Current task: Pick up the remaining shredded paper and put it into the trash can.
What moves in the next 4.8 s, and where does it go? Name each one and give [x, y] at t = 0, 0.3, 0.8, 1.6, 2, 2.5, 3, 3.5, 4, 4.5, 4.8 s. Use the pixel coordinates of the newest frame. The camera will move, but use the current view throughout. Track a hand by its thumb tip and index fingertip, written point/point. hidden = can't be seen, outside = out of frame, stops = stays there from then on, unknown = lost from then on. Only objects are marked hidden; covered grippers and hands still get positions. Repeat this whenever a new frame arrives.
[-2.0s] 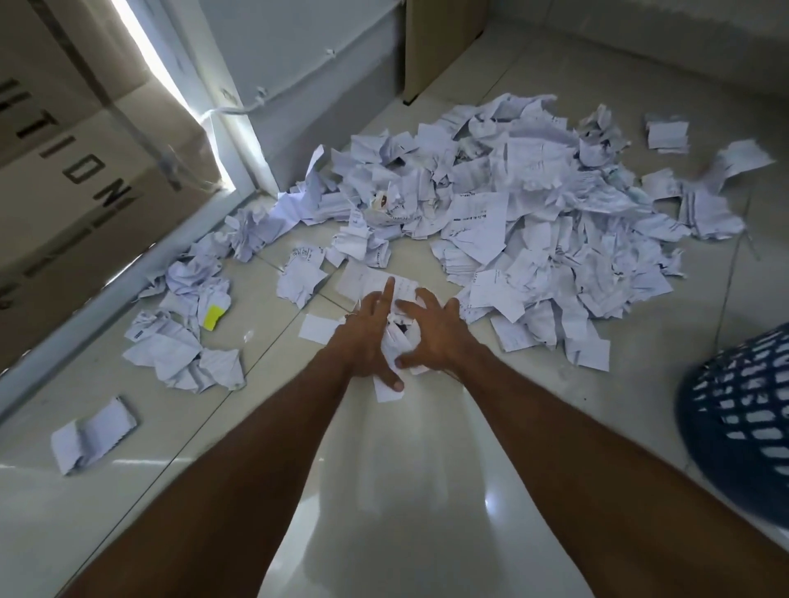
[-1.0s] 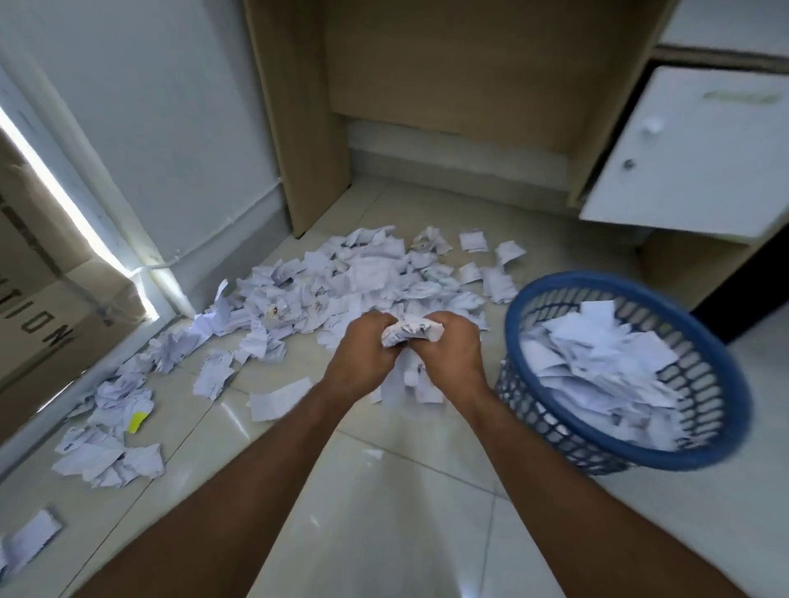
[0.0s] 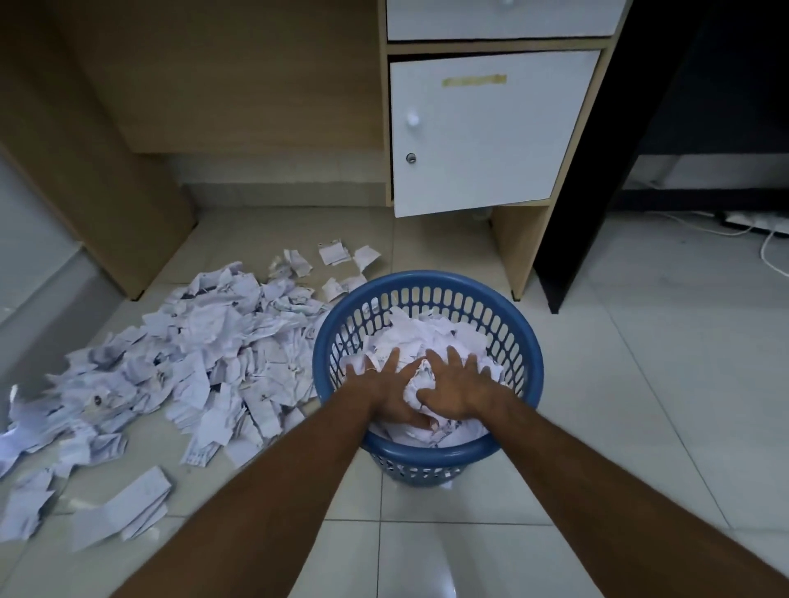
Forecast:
bunch of torn white paper: [419, 380] [402, 369] hidden hidden hidden hidden hidden hidden hidden hidden hidden
bunch of torn white paper with a yellow scrap: outside outside outside outside outside outside [2, 520] outside [255, 347] [436, 355] [420, 363]
left hand: [435, 426]/[418, 354] [422, 410]/[405, 321] [127, 508]/[120, 476] outside outside outside outside outside [231, 387]/[220, 354] [437, 378]/[411, 347] [425, 391]/[409, 365]
right hand: [413, 390]/[429, 347] [405, 384]/[412, 317] [132, 495]/[141, 450] outside outside [8, 509]/outside [67, 505]/[64, 506] [25, 482]/[23, 476] [289, 347]/[294, 347] [453, 358]/[453, 357] [426, 333]/[455, 317]

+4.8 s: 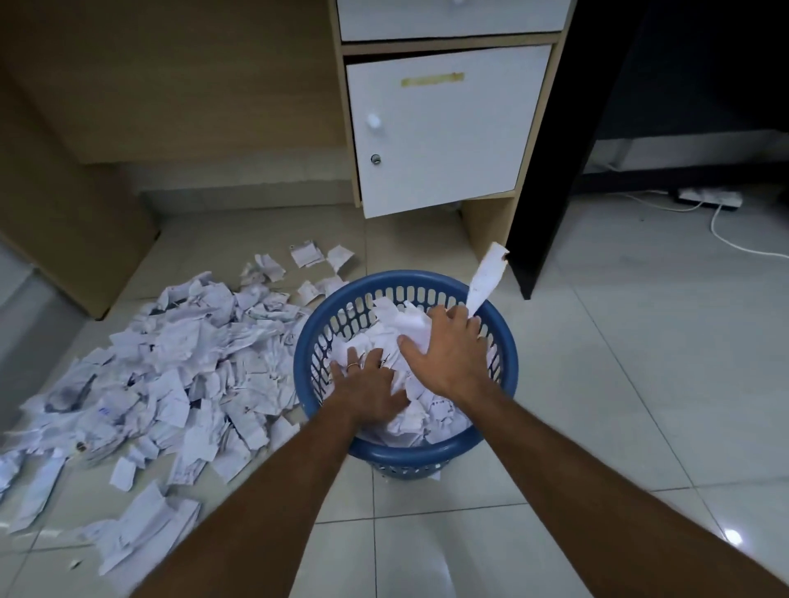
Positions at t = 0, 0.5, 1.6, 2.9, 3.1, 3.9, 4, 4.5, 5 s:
bunch of torn white paper with a yellow scrap: [401, 364] [416, 391] hidden hidden hidden hidden hidden hidden hidden
left hand: [407, 390]/[390, 366] [439, 410]/[438, 335] [419, 380]/[397, 318] [395, 428]/[396, 335] [398, 427]/[395, 334] [400, 423]/[392, 341] [400, 424]/[392, 343] [404, 393]/[410, 332] [369, 362]/[397, 305]
right hand: [403, 335]/[431, 316] [418, 384]/[425, 378] [425, 318]/[440, 327] [392, 414]/[409, 340] [394, 422]/[412, 349] [409, 418]/[411, 349] [410, 418]/[411, 351] [389, 403]/[425, 340] [381, 389]/[417, 318]

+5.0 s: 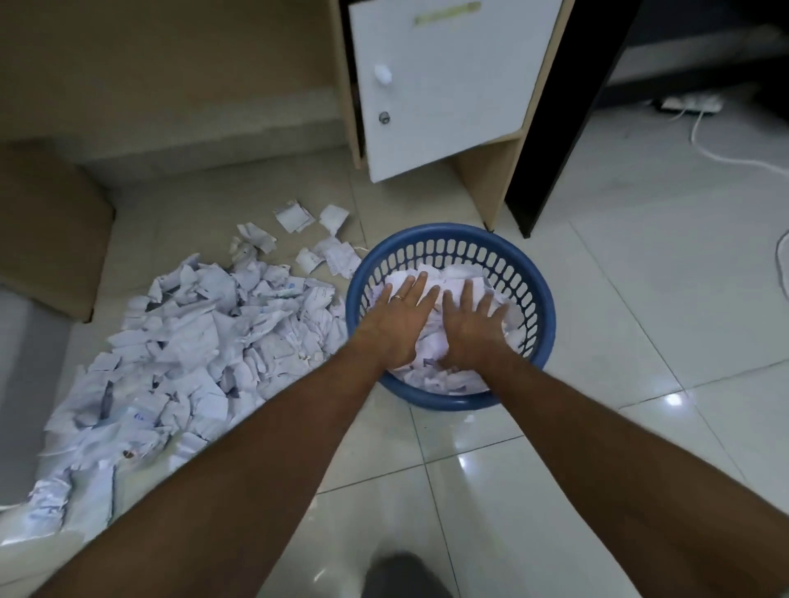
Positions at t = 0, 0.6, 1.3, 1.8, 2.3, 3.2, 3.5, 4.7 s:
bunch of torn white paper: hidden [244, 437] [244, 437] [220, 424] [205, 360] [429, 321] [392, 364] hidden
left hand: [414, 340]/[434, 281] [240, 420]/[220, 351] [242, 427]/[221, 356] [239, 408]/[235, 398] [223, 351]/[221, 342] [449, 351]/[466, 295] [378, 344]/[396, 314] [237, 539]/[227, 450]
right hand: [427, 362]/[449, 288] [281, 405]/[286, 351] [261, 434]/[259, 357] [279, 394]/[282, 385] [280, 335]/[279, 319] [452, 337]/[484, 293] [392, 327]/[394, 297] [262, 452]/[243, 382]

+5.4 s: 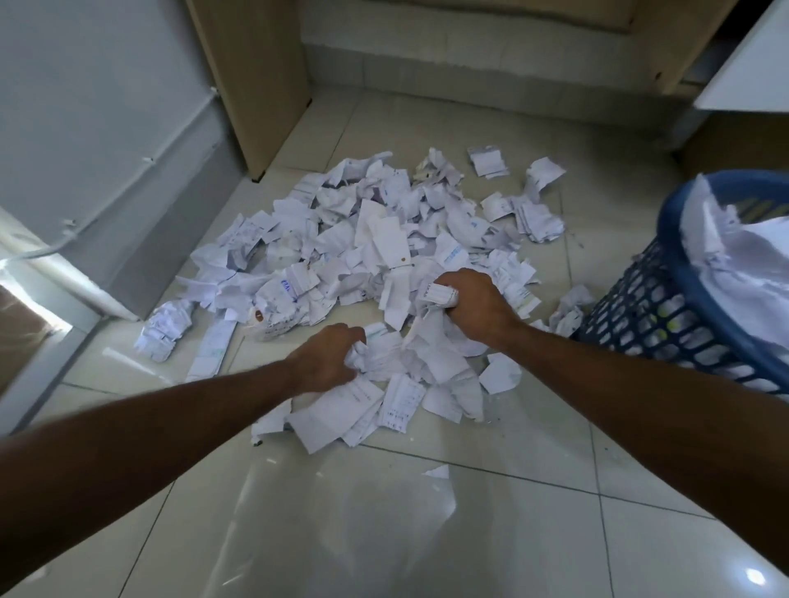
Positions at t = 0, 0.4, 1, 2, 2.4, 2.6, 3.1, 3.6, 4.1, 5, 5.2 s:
bunch of torn white paper: [407, 345] [477, 235] [783, 273] outside outside hidden hidden hidden hidden hidden hidden
bunch of torn white paper: hidden [376, 390] [376, 390] [376, 390] [376, 390] [376, 390] [346, 386] [366, 341] [479, 209] [769, 286] [786, 271]
left hand: [352, 373]/[356, 349] [465, 254]/[463, 221] outside [694, 264]/[763, 168] [443, 267]/[448, 218] [372, 332]/[375, 274] [315, 433]/[325, 356] [325, 355]/[322, 356] [432, 203]/[425, 211] [771, 294]/[749, 265] [763, 267]/outside
right hand: [452, 310]/[439, 300] [521, 222]/[517, 198] outside [765, 231]/[781, 149] [472, 295]/[483, 249] [417, 363]/[413, 294] [379, 393]/[356, 339] [389, 322]/[378, 299] [550, 178]/[555, 139] outside outside

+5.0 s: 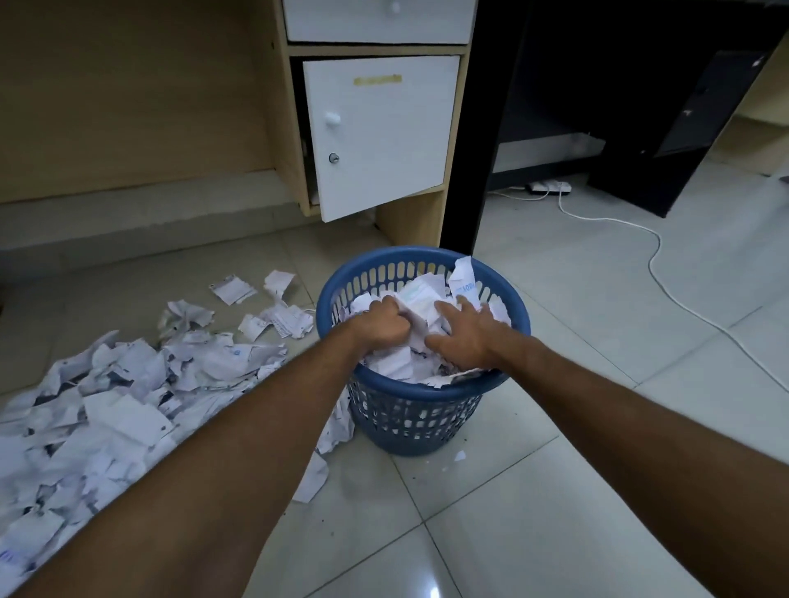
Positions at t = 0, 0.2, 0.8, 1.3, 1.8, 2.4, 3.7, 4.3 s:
bunch of torn white paper: [417, 314] [411, 306] [392, 297] [392, 297] [392, 297] [392, 297] hidden hidden
bunch of torn white paper: hidden hidden hidden [252, 437] [252, 437] [251, 449] [326, 270] [354, 248]
left hand: [406, 327]/[397, 309] [389, 315]/[387, 258] [357, 280]/[355, 243] [218, 328]/[219, 306] [242, 461]/[236, 382] [230, 469]/[222, 450] [256, 309]/[271, 284] [309, 258]/[317, 232]
right hand: [424, 335]/[438, 299] [421, 316]/[432, 270] [363, 283]/[371, 257] [225, 325]/[211, 303] [301, 457]/[274, 383] [307, 438]/[295, 437] [403, 307]/[398, 303] [387, 269]/[397, 269]

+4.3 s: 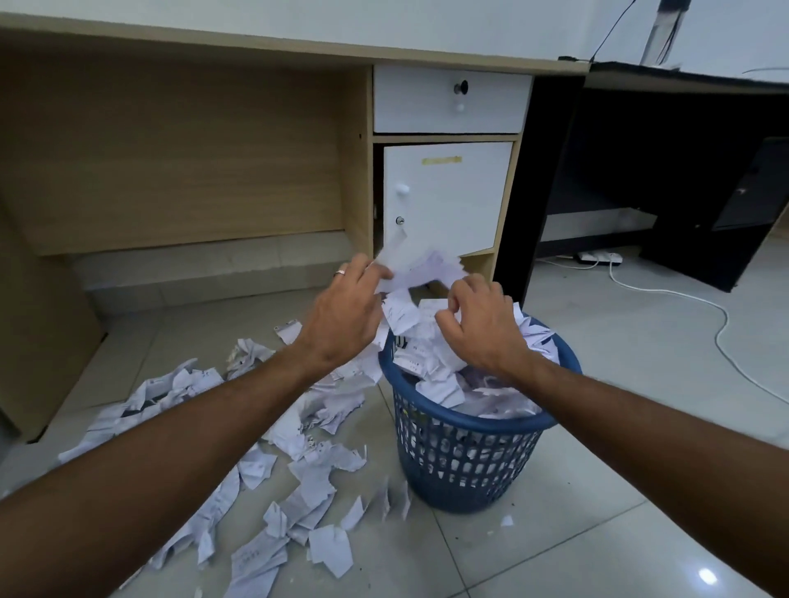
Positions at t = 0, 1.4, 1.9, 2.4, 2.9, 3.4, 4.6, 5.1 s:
bunch of torn white paper: [419, 290] [433, 350] [432, 336] [432, 336] [432, 336] [432, 336] hidden hidden
bunch of torn white paper: [300, 512] [300, 512] [300, 512] [300, 512] [311, 505] [319, 518] [358, 289] [463, 342]
left hand: [379, 296]/[389, 275] [353, 364]/[361, 355] [368, 367]/[372, 353] [326, 415]/[322, 389] [300, 554]/[308, 461] [313, 563]/[311, 494] [358, 302]/[346, 270] [462, 359]/[458, 327]
right hand: [446, 310]/[454, 312] [414, 384]/[423, 367] [412, 370]/[415, 318] [325, 428]/[314, 382] [356, 552]/[339, 462] [329, 567]/[318, 484] [369, 299]/[372, 295] [465, 363]/[461, 321]

